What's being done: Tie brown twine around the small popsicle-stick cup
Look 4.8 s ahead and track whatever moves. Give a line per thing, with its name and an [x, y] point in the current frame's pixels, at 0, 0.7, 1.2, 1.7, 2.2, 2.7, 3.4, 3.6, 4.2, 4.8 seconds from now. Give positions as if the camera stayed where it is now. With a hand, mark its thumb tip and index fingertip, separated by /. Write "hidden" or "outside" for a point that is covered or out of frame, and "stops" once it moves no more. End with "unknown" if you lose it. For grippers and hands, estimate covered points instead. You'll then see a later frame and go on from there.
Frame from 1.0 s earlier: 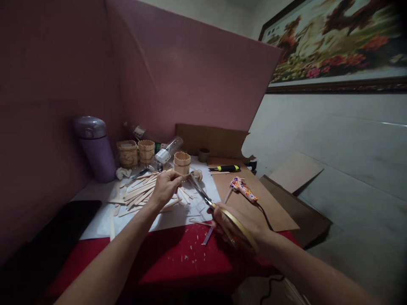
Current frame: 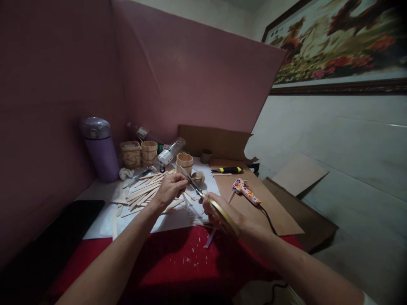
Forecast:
gold-handled scissors: [213, 198] [222, 193] [226, 197] [211, 190] [198, 183] [198, 182] stops
piece of brown twine: [189, 182] [168, 167] [170, 167] [172, 167] [176, 166] [197, 181] [202, 180] [205, 180] [210, 181] [203, 185]
left hand: [191, 181]/[186, 186] [168, 166]/[170, 167] [169, 165]/[170, 168] [171, 167]/[173, 169] [179, 168]/[179, 169] [201, 191]/[204, 196] [205, 196]/[206, 203] [204, 203]/[206, 209] [204, 201]/[206, 200] [205, 188]/[202, 194]

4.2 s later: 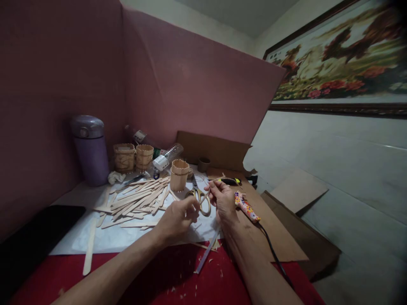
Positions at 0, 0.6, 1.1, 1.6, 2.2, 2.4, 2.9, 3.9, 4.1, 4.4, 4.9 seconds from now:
piece of brown twine: [206, 191] [198, 196] [197, 200] [199, 202] [199, 200] [197, 201] [197, 201] [196, 199] stops
left hand: [198, 214]/[200, 213] [200, 199]/[197, 206] [196, 203]/[190, 205] [198, 200]/[189, 203] [201, 203]/[197, 208] [199, 205]/[197, 210] [200, 203]/[197, 210] [199, 200]/[196, 204] [201, 200]/[195, 204] [198, 200]/[194, 205] [197, 201]/[194, 206]
right hand: [210, 181]/[211, 185] [202, 187]/[202, 190] [199, 190]/[200, 196] [201, 190]/[205, 196] [202, 188]/[205, 193] stops

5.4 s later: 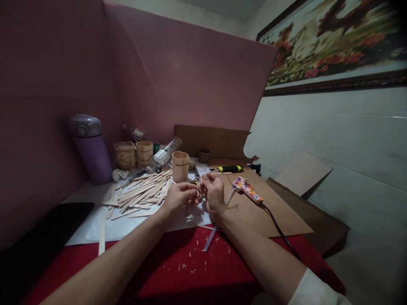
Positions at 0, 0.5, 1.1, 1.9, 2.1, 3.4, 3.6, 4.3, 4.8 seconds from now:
piece of brown twine: [199, 186] [199, 186] [200, 186] [200, 185] [196, 184] [192, 181] stops
left hand: [201, 190]/[200, 190] [200, 190]/[199, 191] [201, 189]/[199, 192] [202, 188]/[198, 193] [199, 185]/[195, 190] [192, 186]/[196, 187] [191, 185]/[195, 187] [194, 184]/[195, 188] [195, 185]/[196, 188]
right hand: [202, 174]/[206, 178] [202, 174]/[205, 180] [204, 174]/[206, 179] [204, 172]/[205, 177] [202, 172]/[201, 183] [195, 184]/[191, 186] [195, 182]/[191, 186] [197, 182]/[194, 186] [197, 183]/[194, 187]

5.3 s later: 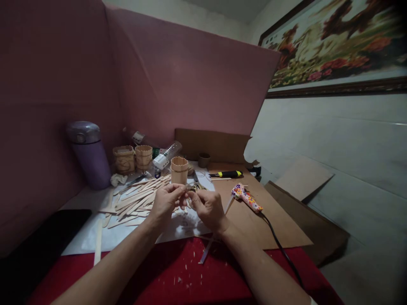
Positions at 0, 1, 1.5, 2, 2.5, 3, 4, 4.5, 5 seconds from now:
left hand: [190, 187]/[187, 192] [197, 194]/[198, 200] [190, 193]/[193, 197] [187, 196]/[190, 200] [188, 194]/[193, 196] [189, 194]/[192, 198] [193, 190]/[193, 195] stops
right hand: [189, 193]/[194, 206] [197, 182]/[196, 189] [193, 193]/[189, 192] [192, 195]/[190, 199] [197, 191]/[193, 193] [194, 193]/[191, 196] [195, 191]/[190, 189] [200, 193]/[194, 191] [193, 193]/[189, 192]

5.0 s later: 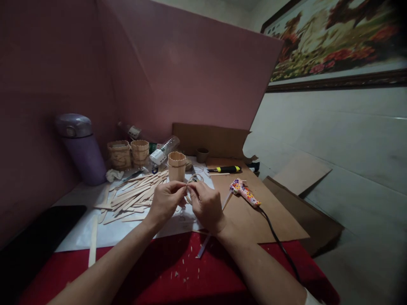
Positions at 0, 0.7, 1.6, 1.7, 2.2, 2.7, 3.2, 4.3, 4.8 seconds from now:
left hand: [189, 187]/[190, 190] [186, 190]/[191, 193] [190, 192]/[193, 196] [191, 190]/[191, 195] [185, 190]/[189, 195] [192, 187]/[190, 194] [192, 189]/[190, 199] [194, 188]/[194, 197] [192, 187]/[192, 192]
right hand: [191, 189]/[187, 187] [191, 189]/[189, 192] [195, 187]/[194, 188] [196, 184]/[195, 185] [190, 191]/[187, 193] [193, 185]/[192, 188] [190, 182]/[193, 189] [193, 180]/[194, 188] [195, 182]/[194, 189]

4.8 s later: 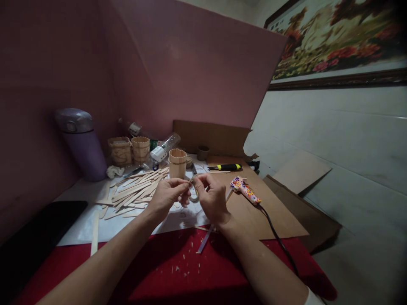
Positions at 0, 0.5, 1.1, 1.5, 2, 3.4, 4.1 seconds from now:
right hand: [195, 179]/[195, 186] [192, 186]/[189, 189] [193, 185]/[189, 187] [202, 176]/[200, 178] [197, 180]/[195, 185] [196, 181]/[194, 186] [196, 184]/[193, 189]

